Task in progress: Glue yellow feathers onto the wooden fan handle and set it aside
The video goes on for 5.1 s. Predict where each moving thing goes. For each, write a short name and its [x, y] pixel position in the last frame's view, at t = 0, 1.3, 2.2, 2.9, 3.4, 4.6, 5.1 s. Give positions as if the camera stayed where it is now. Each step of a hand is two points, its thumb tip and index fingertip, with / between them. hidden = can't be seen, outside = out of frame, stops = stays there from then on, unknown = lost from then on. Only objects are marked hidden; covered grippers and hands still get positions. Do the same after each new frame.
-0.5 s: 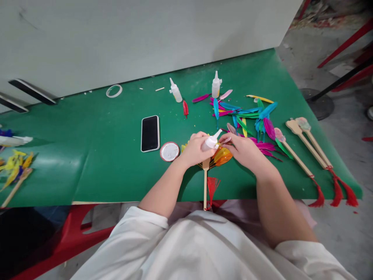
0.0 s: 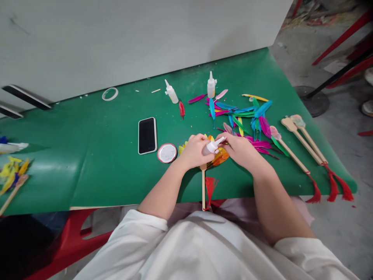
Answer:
white glue bottle with yellow label: [211, 147] [210, 147] [210, 147] [209, 147] [193, 134] [205, 144] [176, 133]
pink tweezers: hidden hidden hidden hidden [237, 134] [248, 128] [286, 120]
left hand: [214, 154]/[213, 149] [213, 154]/[211, 150] [213, 154]/[211, 150] [212, 153]/[211, 150] [203, 136]/[201, 135] [214, 152]/[219, 149] [186, 133]/[195, 133]
right hand: [226, 144]/[217, 141] [227, 144]/[217, 140] [225, 143]/[217, 141] [225, 141]/[219, 140] [226, 135]/[228, 137] [234, 131]/[234, 128] [280, 112]/[270, 118]

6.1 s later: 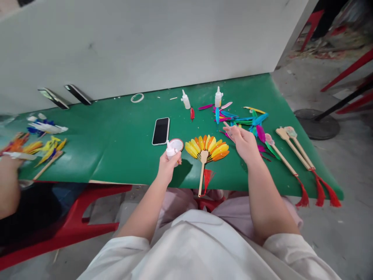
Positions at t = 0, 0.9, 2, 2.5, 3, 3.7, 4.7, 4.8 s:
white glue bottle with yellow label: [171, 152] [187, 181] [193, 206] [194, 205] [189, 196] [187, 212] [188, 216] [188, 216]
pink tweezers: [250, 136] [221, 178] stops
left hand: [181, 152]/[178, 154] [196, 189]/[193, 184] [196, 229]/[199, 218] [199, 224]/[200, 213] [197, 212]/[196, 204] [190, 238]/[196, 225] [175, 216]/[202, 212] [178, 209]/[200, 218]

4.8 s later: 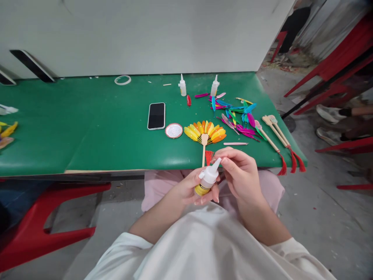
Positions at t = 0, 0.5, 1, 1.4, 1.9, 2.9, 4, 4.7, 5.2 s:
white glue bottle with yellow label: [208, 178] [206, 178] [210, 171] [211, 171] [211, 169] [210, 174] [209, 173] [208, 173] [211, 171]
left hand: [200, 172]/[218, 181] [203, 166]/[217, 186] [206, 166]/[217, 167] [206, 165]/[217, 171] [210, 166]/[215, 170] [204, 166]/[221, 175] [204, 163]/[218, 175] [202, 163]/[217, 172] [205, 166]/[215, 167]
right hand: [221, 160]/[218, 159] [220, 156]/[219, 156] [225, 154]/[222, 153] [226, 154]/[224, 153] [229, 154]/[226, 153] [227, 157]/[224, 154] [227, 156]/[225, 156] [228, 156]/[225, 150] [226, 156]/[222, 153]

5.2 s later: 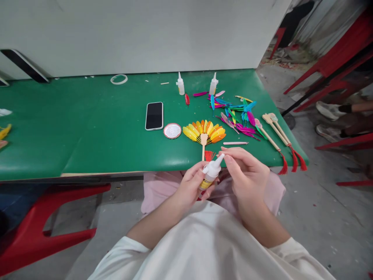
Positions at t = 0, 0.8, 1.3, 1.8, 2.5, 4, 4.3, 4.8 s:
white glue bottle with yellow label: [210, 173] [208, 171] [209, 168] [207, 165] [211, 168] [211, 176] [195, 167] [195, 172]
left hand: [204, 168]/[215, 168] [204, 177]/[214, 170] [215, 179]/[208, 167] [213, 174]/[204, 164] [210, 175]/[212, 167] [206, 178]/[212, 173] [202, 175]/[195, 161] [200, 179]/[198, 163]
right hand: [225, 157]/[222, 155] [228, 153]/[225, 153] [225, 156]/[223, 153] [228, 157]/[225, 159] [228, 152]/[226, 151] [230, 154]/[230, 157] [233, 158]/[230, 155] [227, 166]/[221, 162]

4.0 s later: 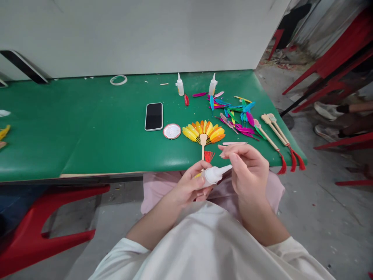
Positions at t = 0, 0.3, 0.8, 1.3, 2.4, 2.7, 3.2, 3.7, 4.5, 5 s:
white glue bottle with yellow label: [211, 176] [195, 167] [195, 171] [191, 164] [188, 105] stops
left hand: [205, 178]/[211, 173] [202, 175]/[195, 161] [199, 179]/[198, 163] [194, 172]/[192, 156] [193, 111]/[187, 100] [191, 114]/[181, 93] [153, 103]/[141, 90] [152, 106]/[144, 95] [177, 117]/[174, 111] [208, 151]/[196, 159]
right hand: [230, 154]/[229, 157] [232, 157]/[230, 155] [226, 165]/[220, 162] [243, 147]/[238, 147] [221, 108]/[218, 109] [223, 107]/[221, 112] [220, 109]/[216, 109] [223, 105]/[221, 115] [223, 108]/[222, 110] [255, 101]/[255, 108]

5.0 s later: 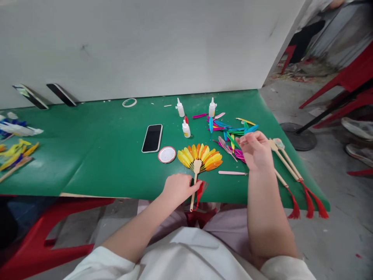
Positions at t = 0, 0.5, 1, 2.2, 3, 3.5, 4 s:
yellow feather fan with wooden handle and red tassel: [198, 165] [198, 162] [203, 156] [256, 102] [252, 104] stops
left hand: [201, 181]/[188, 189] [198, 178]/[193, 186] [201, 178]/[193, 189] [260, 111]/[255, 116] [256, 110]/[250, 109] [242, 128]/[245, 128] [250, 130]/[257, 127]
right hand: [249, 135]/[251, 141] [270, 131]/[270, 126] [268, 132]/[270, 127] [349, 134]/[325, 136] [368, 137]/[336, 141] [340, 135]/[330, 136] [280, 139]/[271, 132]

